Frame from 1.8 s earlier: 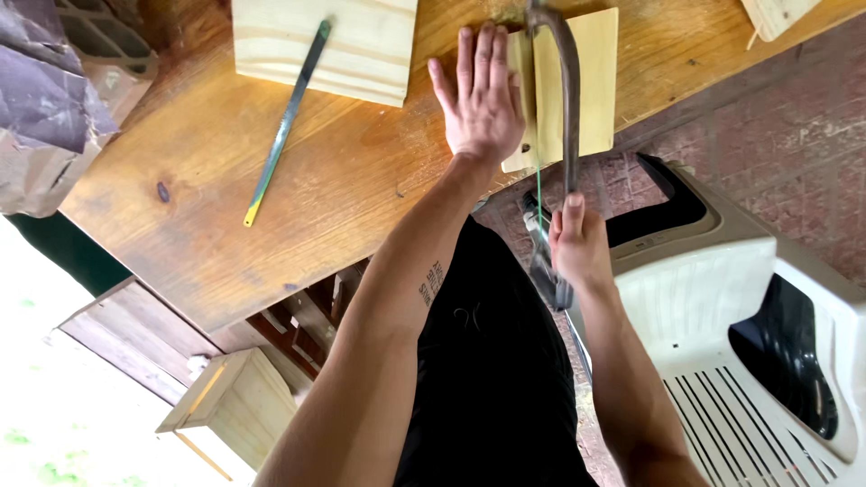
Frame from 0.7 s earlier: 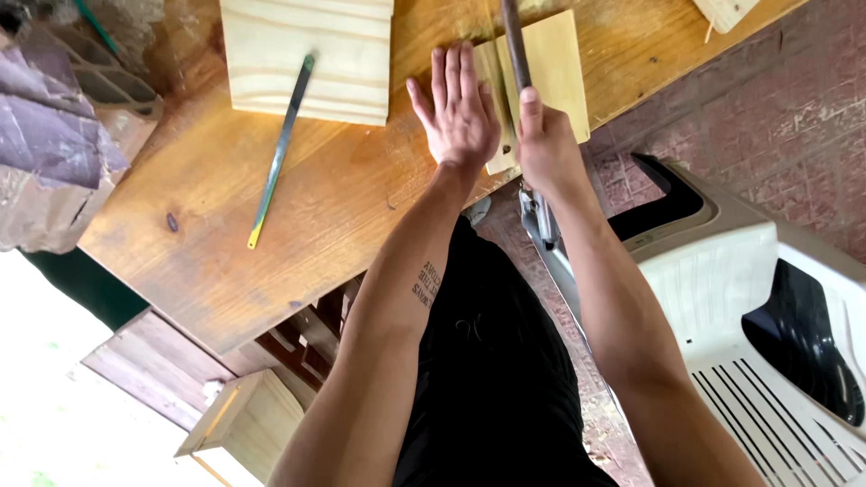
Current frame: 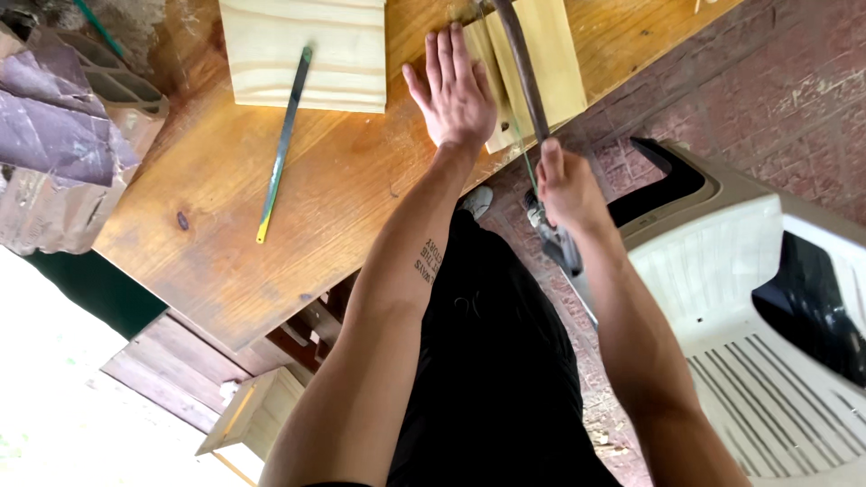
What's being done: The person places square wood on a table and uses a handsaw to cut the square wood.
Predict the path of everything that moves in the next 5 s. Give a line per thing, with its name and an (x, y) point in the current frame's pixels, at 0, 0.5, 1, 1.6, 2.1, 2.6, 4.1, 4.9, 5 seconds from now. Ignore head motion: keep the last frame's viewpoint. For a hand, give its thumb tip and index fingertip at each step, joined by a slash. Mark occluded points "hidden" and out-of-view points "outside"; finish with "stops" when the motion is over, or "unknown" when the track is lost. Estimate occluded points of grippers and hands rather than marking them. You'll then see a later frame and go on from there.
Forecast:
square wooden board with a dark knot and saw cut: (524, 74) (497, 47) (434, 94) (417, 137) (423, 124) (424, 175) (432, 177) (418, 170) (433, 170)
hacksaw with yellow-green blade: (533, 108) (522, 96) (559, 8) outside outside stops
left hand: (477, 61)/(452, 24) (468, 66)/(454, 49) (406, 122)/(407, 127) (373, 157)/(379, 141) (386, 173)/(385, 155) (385, 210)/(381, 181) (380, 222)/(395, 186) (348, 195)/(375, 163) (361, 188)/(387, 154)
right hand: (546, 142)/(542, 191) (548, 145)/(536, 193) (585, 84)/(555, 157) (470, 31)/(502, 51) (551, 34)/(473, 42) (457, 195)/(434, 158) (456, 108)/(450, 95) (575, 127)/(528, 38) (562, 179)/(496, 132)

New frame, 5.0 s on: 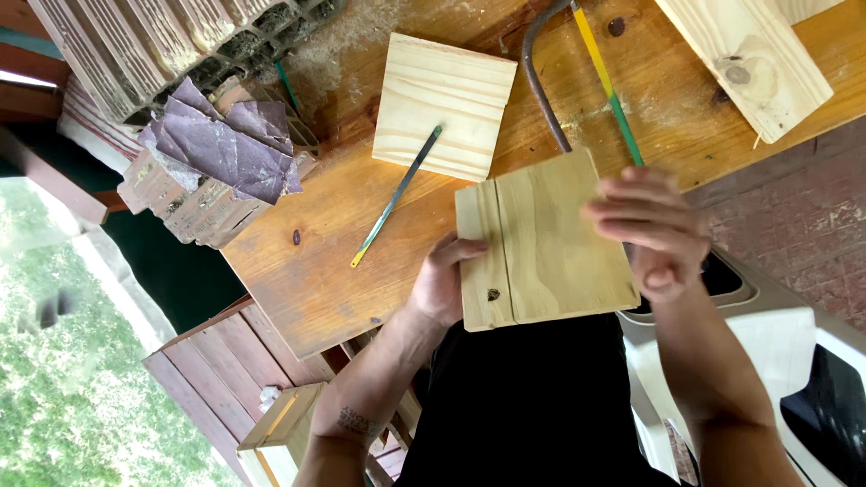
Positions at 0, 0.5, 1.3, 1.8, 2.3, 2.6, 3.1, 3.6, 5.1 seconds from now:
square wooden board with a dark knot and saw cut: (544, 243) (561, 219) (540, 197) (552, 184) (570, 162) (570, 153) (573, 135) (577, 130) (591, 128)
hacksaw with yellow-green blade: (582, 115) (582, 115) (583, 118) (653, 134) (622, 146) (619, 148) (606, 164) (603, 132) (606, 144)
left hand: (488, 247)/(506, 225) (515, 249)/(511, 217) (506, 205)/(498, 204) (524, 183)/(520, 180) (539, 174)/(520, 180) (542, 170)/(519, 178) (530, 159)/(531, 147) (537, 152)/(526, 143) (533, 140)/(571, 118)
right hand: (660, 273)/(608, 229) (658, 148)/(635, 171) (611, 243)/(633, 234) (683, 256)/(692, 272) (646, 311)/(647, 313) (639, 312)/(640, 315) (625, 314)/(632, 316) (590, 265)/(595, 271) (586, 268)/(583, 273)

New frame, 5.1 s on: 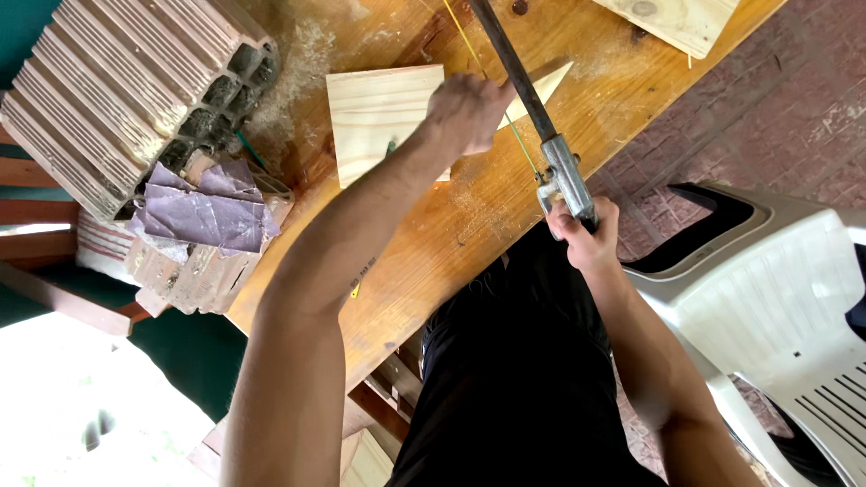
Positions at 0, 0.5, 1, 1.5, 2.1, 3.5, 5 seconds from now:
square wooden board with a dark knot and saw cut: (525, 97) (525, 98) (530, 104) (529, 110) (525, 101) (538, 104) (533, 261)
hacksaw with yellow-green blade: (528, 95) (518, 91) (526, 103) (531, 100) (530, 103) (580, 120) (768, 137)
left hand: (478, 126)/(504, 95) (487, 127)/(518, 68) (498, 123)/(528, 76) (494, 125)/(491, 113) (491, 108)/(480, 102) (505, 120)/(497, 106) (479, 211)/(470, 230)
right hand: (558, 219)/(559, 227) (555, 208)/(573, 230) (554, 222)/(560, 243) (558, 224)/(561, 238) (552, 226)/(552, 241) (607, 236)/(614, 256) (813, 311)/(801, 299)

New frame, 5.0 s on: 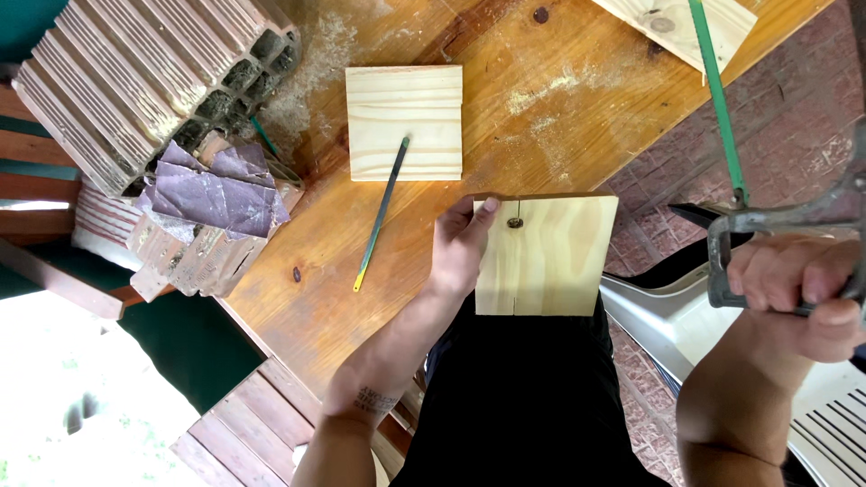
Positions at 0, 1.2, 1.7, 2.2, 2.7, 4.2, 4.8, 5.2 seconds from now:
square wooden board with a dark knot and saw cut: (544, 256) (520, 181) (534, 157) (573, 178) (555, 167) (553, 156) stops
hacksaw with yellow-green blade: (792, 135) (768, 106) (648, 149) (769, 152) (658, 167) (552, 163) (554, 162) (555, 155)
left hand: (492, 202)/(482, 221) (467, 142)/(476, 152) (497, 138)/(495, 134) (527, 178)/(563, 181) (533, 222)/(547, 221) (546, 200)/(513, 157) (555, 211)/(510, 152) (551, 214)/(514, 150)
right hand: (832, 308)/(817, 299) (754, 307)/(750, 298) (681, 313)/(687, 319) (754, 340)/(753, 341) (657, 314)/(658, 319) (583, 251)/(598, 268) (589, 252)/(609, 269) (582, 245)/(594, 264)

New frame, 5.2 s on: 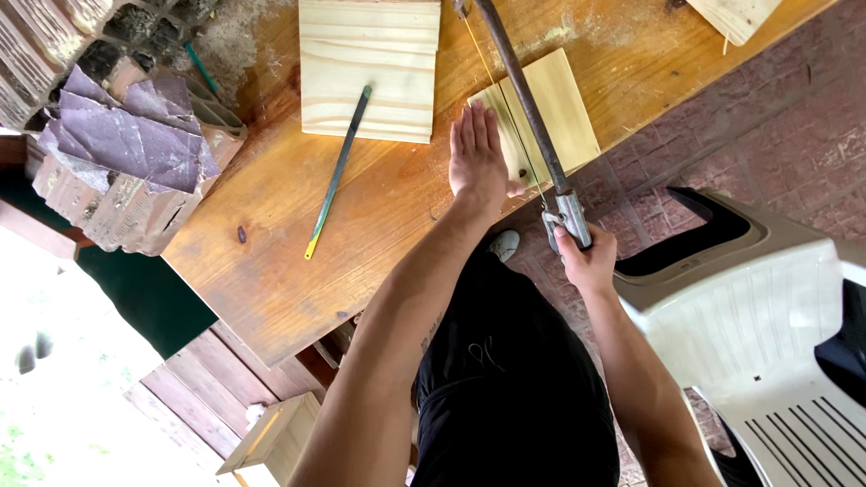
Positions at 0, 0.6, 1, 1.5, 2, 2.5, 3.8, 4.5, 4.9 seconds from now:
hacksaw with yellow-green blade: (536, 124) (547, 134) (546, 139) (549, 142) (552, 138) (538, 119) (556, 149) (552, 139) (538, 123)
left hand: (523, 192)/(489, 114) (517, 189)/(487, 111) (525, 196)/(487, 111) (523, 196)/(487, 110) (528, 195)/(490, 108) (527, 184)/(488, 94) (526, 190)/(486, 98) (526, 189)/(485, 96) (507, 169)/(486, 99)
right hand: (553, 231)/(563, 253) (567, 238)/(568, 255) (565, 243)/(569, 259) (565, 242)/(563, 255) (564, 242)/(563, 259) (550, 210)/(553, 229) (567, 254)/(567, 267) (562, 242)/(562, 255) (556, 222)/(559, 239)

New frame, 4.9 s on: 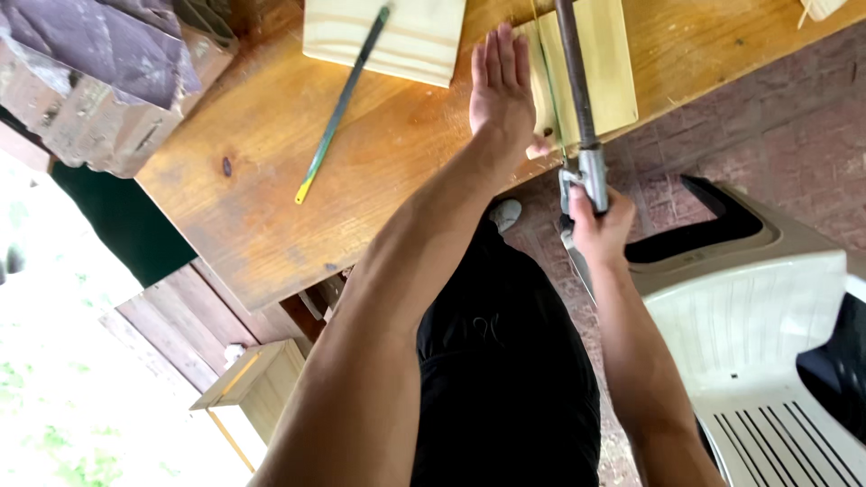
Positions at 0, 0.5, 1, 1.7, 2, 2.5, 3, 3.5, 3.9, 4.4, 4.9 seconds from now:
square wooden board with a dark knot and saw cut: (572, 72) (574, 69) (570, 68) (570, 58) (575, 61) (577, 61) (575, 70) (577, 95) (585, 98) (575, 92) (575, 94)
hacksaw with yellow-green blade: (576, 78) (591, 119) (578, 88) (592, 110) (589, 91) (598, 131) (591, 130) (584, 124) (594, 118) (591, 143) (586, 125)
left hand: (533, 128)/(523, 39) (548, 154)/(520, 34) (553, 153)/(519, 33) (550, 141)/(515, 24) (551, 145)/(518, 23) (549, 149)/(521, 24) (550, 151)/(523, 29) (549, 174)/(528, 56) stops
right hand: (577, 195)/(575, 214) (585, 235)/(580, 243) (582, 216)/(582, 229) (601, 224)/(598, 246) (589, 212)/(586, 228) (595, 240)/(596, 263) (590, 245)/(585, 256) (583, 244)/(582, 260) (584, 235)/(580, 252) (586, 254)/(585, 273) (582, 241)/(578, 255)

